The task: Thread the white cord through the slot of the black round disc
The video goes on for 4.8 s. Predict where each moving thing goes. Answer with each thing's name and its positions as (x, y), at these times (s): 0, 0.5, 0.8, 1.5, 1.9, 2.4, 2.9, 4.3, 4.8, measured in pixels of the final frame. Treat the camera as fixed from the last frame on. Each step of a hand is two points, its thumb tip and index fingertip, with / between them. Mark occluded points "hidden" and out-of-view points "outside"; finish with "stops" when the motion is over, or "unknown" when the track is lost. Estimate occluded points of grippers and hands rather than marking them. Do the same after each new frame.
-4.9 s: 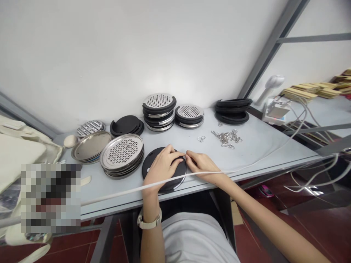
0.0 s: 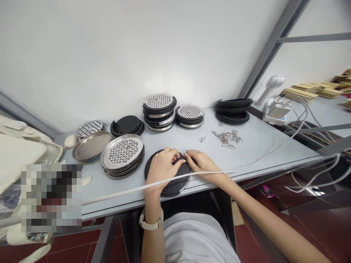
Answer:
left hand: (184, 161)/(180, 161) (184, 160)/(182, 160) (184, 160)/(185, 156) (185, 160)/(188, 154) (185, 161)/(188, 156) (185, 160)/(188, 156) stops

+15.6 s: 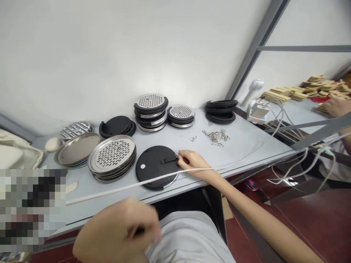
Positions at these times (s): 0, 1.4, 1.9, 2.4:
left hand: (154, 208)/(152, 215) (176, 158)/(179, 153) (176, 158)/(180, 154) (176, 158)/(180, 156)

